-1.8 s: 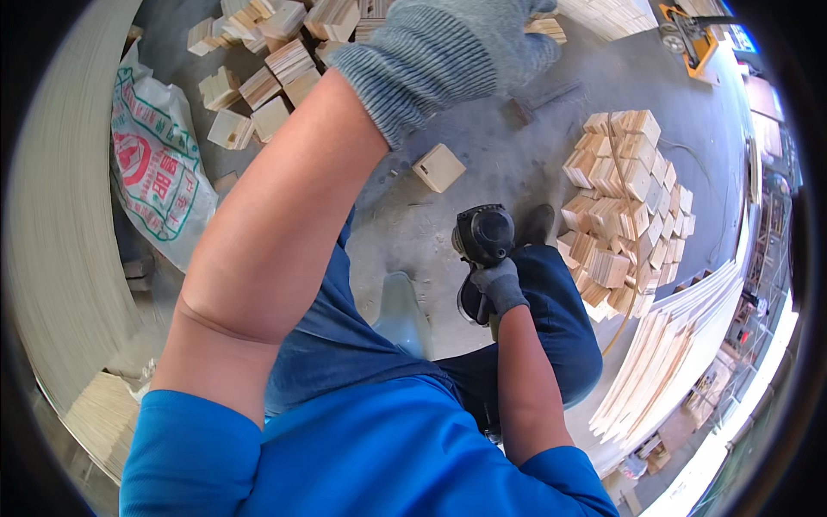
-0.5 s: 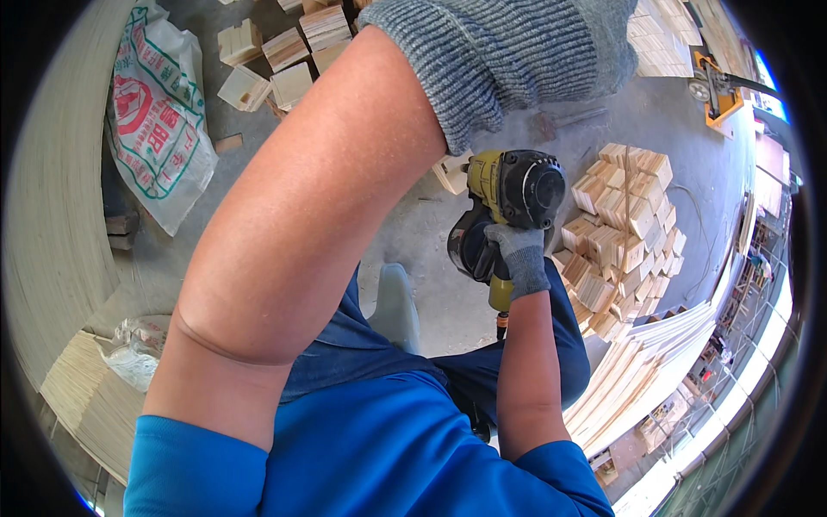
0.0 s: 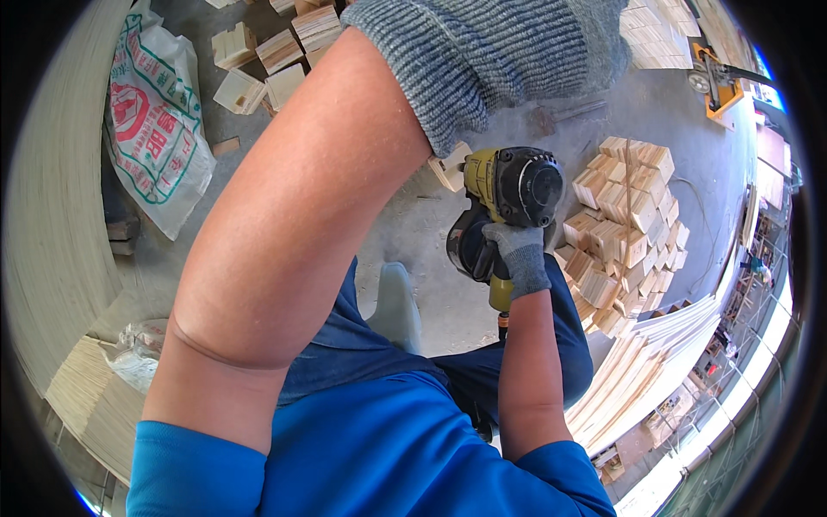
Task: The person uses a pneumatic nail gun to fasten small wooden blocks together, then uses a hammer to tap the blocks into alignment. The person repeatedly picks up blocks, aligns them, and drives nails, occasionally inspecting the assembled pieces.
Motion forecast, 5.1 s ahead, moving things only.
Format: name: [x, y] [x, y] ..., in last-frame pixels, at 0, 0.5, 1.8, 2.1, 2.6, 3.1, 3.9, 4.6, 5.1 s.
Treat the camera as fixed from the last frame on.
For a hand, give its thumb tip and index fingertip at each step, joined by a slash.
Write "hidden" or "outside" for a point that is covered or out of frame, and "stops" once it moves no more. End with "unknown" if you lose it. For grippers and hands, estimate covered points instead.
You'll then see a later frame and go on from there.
yellow and black pneumatic nail gun: [503, 212] [525, 234] [475, 254] [472, 253] [474, 252] [478, 261] [428, 263] stops
left hand: [623, 59]/[585, 21] [639, 81]/[597, 39] [568, 123]/[579, 78] [556, 125]/[570, 81] [549, 154]/[564, 114] [470, 272]/[503, 220] [413, 287]/[435, 231] [416, 289]/[437, 252] [426, 272]/[436, 243]
right hand: [484, 229]/[495, 214] [504, 251]/[513, 236] [471, 277]/[474, 270] [471, 277]/[471, 268] [475, 277]/[475, 269] [464, 272]/[465, 262] [424, 274]/[425, 261] stops

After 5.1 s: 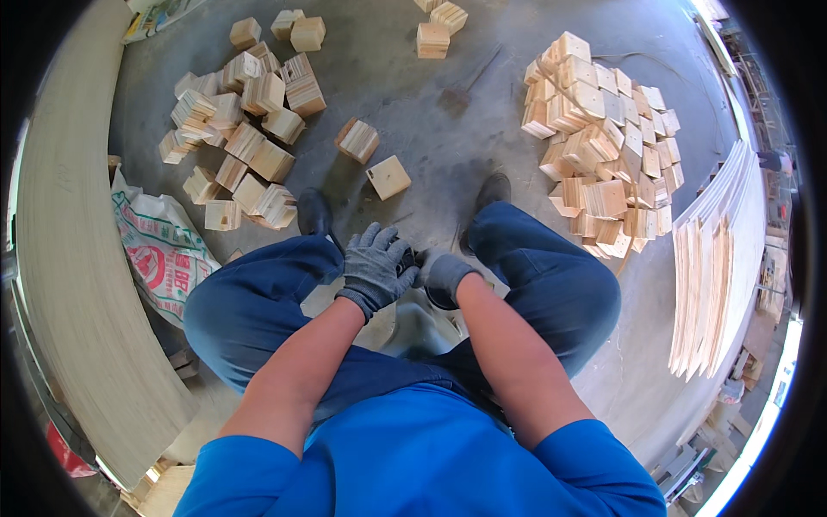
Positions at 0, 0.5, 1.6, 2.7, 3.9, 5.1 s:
yellow and black pneumatic nail gun: [413, 266] [414, 255] [418, 242] [417, 237] [424, 250] [425, 255]
metal-handled hammer: [470, 83] [470, 83] [470, 83] [482, 143] [492, 143] [456, 166]
layered plywood block with a dark knot: [388, 177] [384, 179] [431, 130] stops
left hand: [410, 272]/[403, 244] [387, 269]/[381, 242] [389, 261]/[382, 232] [391, 255]/[383, 225] [402, 254]/[395, 224] [398, 259]/[393, 227]
right hand: [414, 280]/[415, 267] [401, 197]/[386, 161] [469, 111]/[476, 92] [484, 148]/[479, 143] [501, 152]/[500, 144] [453, 195]/[466, 198]

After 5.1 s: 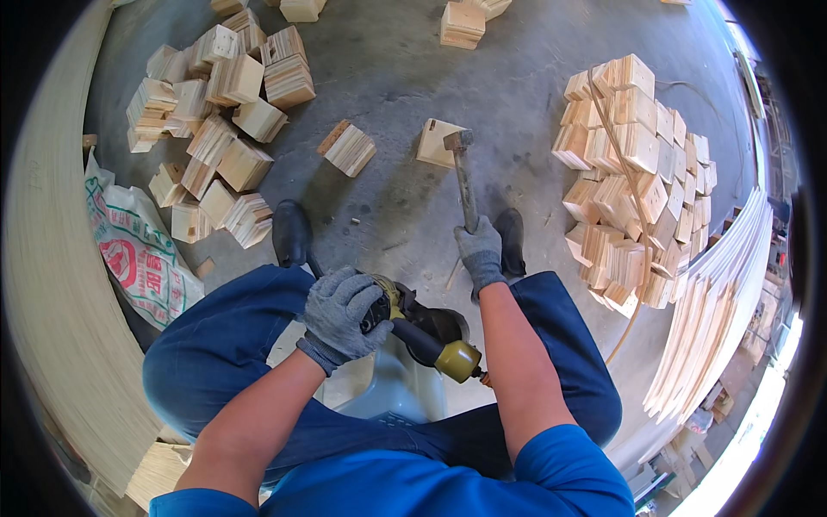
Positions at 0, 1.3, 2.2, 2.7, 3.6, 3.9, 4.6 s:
yellow and black pneumatic nail gun: [413, 326] [420, 331] [412, 321] [411, 322] [409, 314] [411, 312] [403, 308]
metal-handled hammer: [467, 191] [503, 177] [471, 163] [476, 173] [535, 185] [528, 178] [528, 178]
layered plywood block with a dark knot: [441, 143] [441, 143] [441, 143] [441, 143] [441, 143] [441, 143] [421, 137]
left hand: [381, 322]/[379, 291] [387, 320]/[382, 290] [378, 315]/[373, 284] [376, 314]/[371, 283] [371, 309]/[366, 277] stops
right hand: [457, 226]/[471, 230] [482, 218]/[497, 221] [462, 206]/[468, 209] [461, 216]/[471, 220] [534, 218]/[542, 218] [486, 155]/[508, 127] [462, 132]/[446, 141]

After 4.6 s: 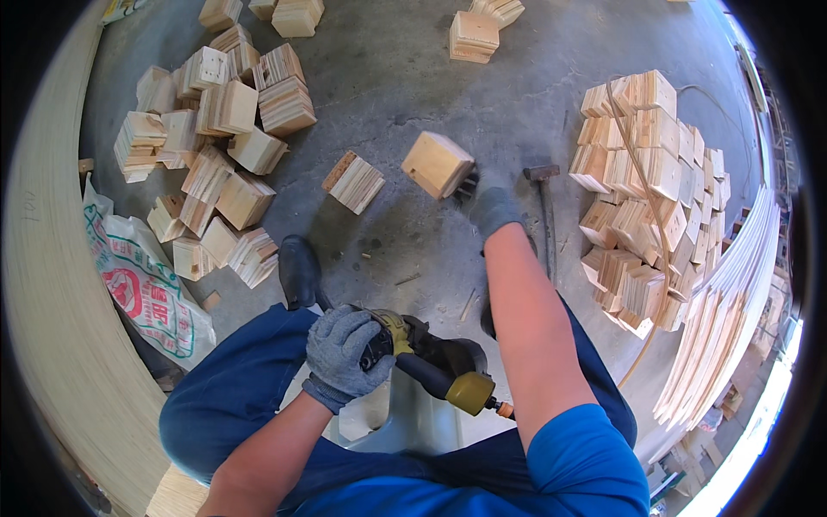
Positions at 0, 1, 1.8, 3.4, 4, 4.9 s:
yellow and black pneumatic nail gun: [421, 357] [426, 353] [434, 322] [531, 210] [539, 219] [474, 293]
layered plywood block with a dark knot: [437, 165] [471, 140] stops
left hand: [384, 356]/[377, 327] [423, 354]/[413, 322] [366, 433]/[348, 393] [349, 341]/[303, 246] [336, 326]/[298, 247] [367, 317]/[325, 231]
right hand: [480, 157]/[462, 166] [420, 362]/[419, 331] [432, 350]/[426, 325] [507, 230]/[514, 219] [523, 242]/[527, 235] [477, 322]/[480, 309]

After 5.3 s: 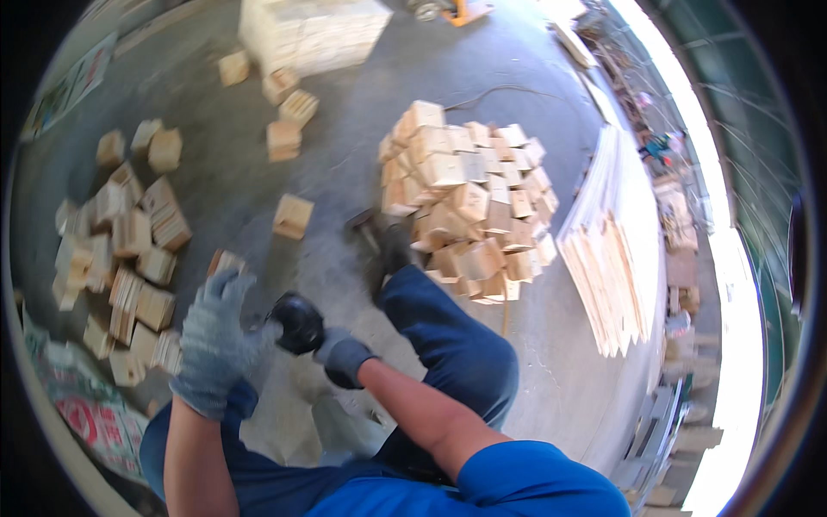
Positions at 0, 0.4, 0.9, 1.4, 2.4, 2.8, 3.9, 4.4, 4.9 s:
yellow and black pneumatic nail gun: [304, 328] [308, 358] [303, 362] [302, 360] [332, 375] [316, 369] [321, 371] [310, 371] [322, 371]
metal-handled hammer: [368, 233] [368, 233] [368, 233] [368, 233] [380, 241] [381, 254] [359, 215] [319, 248] [319, 253]
left hand: [272, 329]/[252, 283] [303, 384]/[291, 329] [302, 390]/[295, 347] [303, 382]/[284, 344] [300, 376]/[284, 353] [288, 384]/[275, 359] [292, 378]/[276, 354] [285, 381]/[271, 357] [286, 375]/[275, 357]
right hand: [319, 354]/[319, 346] [308, 372]/[304, 363] [304, 376]/[300, 366] [308, 375]/[307, 367] [374, 253]/[384, 247] [393, 276]/[397, 272] [338, 249]/[346, 250] [305, 280]/[312, 279] [314, 284]/[316, 280]

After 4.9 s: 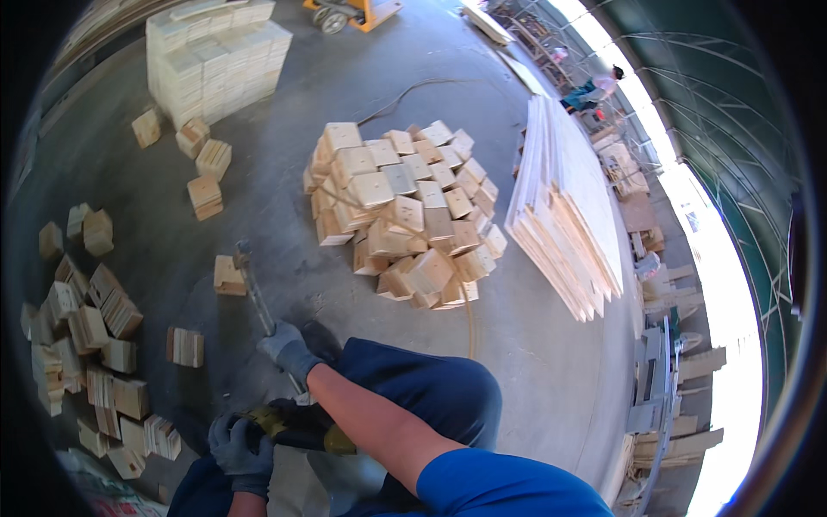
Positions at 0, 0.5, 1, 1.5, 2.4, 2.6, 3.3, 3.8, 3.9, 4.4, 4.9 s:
metal-handled hammer: [260, 305] [256, 296] [247, 301] [304, 124] [268, 313] [278, 278] [261, 303] [280, 298] [282, 300] [242, 239] [271, 290]
layered plywood block with a dark knot: [230, 275] [230, 275] [230, 275] [230, 275] [230, 275] [230, 275] [228, 278] [198, 233] [198, 233] [198, 233] [210, 249]
right hand: [261, 342]/[263, 335] [257, 332]/[265, 326] [250, 337]/[256, 333] [261, 191]/[268, 187] [275, 353]/[279, 346] [279, 317]/[286, 308] [268, 324]/[271, 320] [290, 341]/[294, 335] [295, 343]/[297, 338] [257, 279]/[260, 281] [283, 325]/[287, 320]

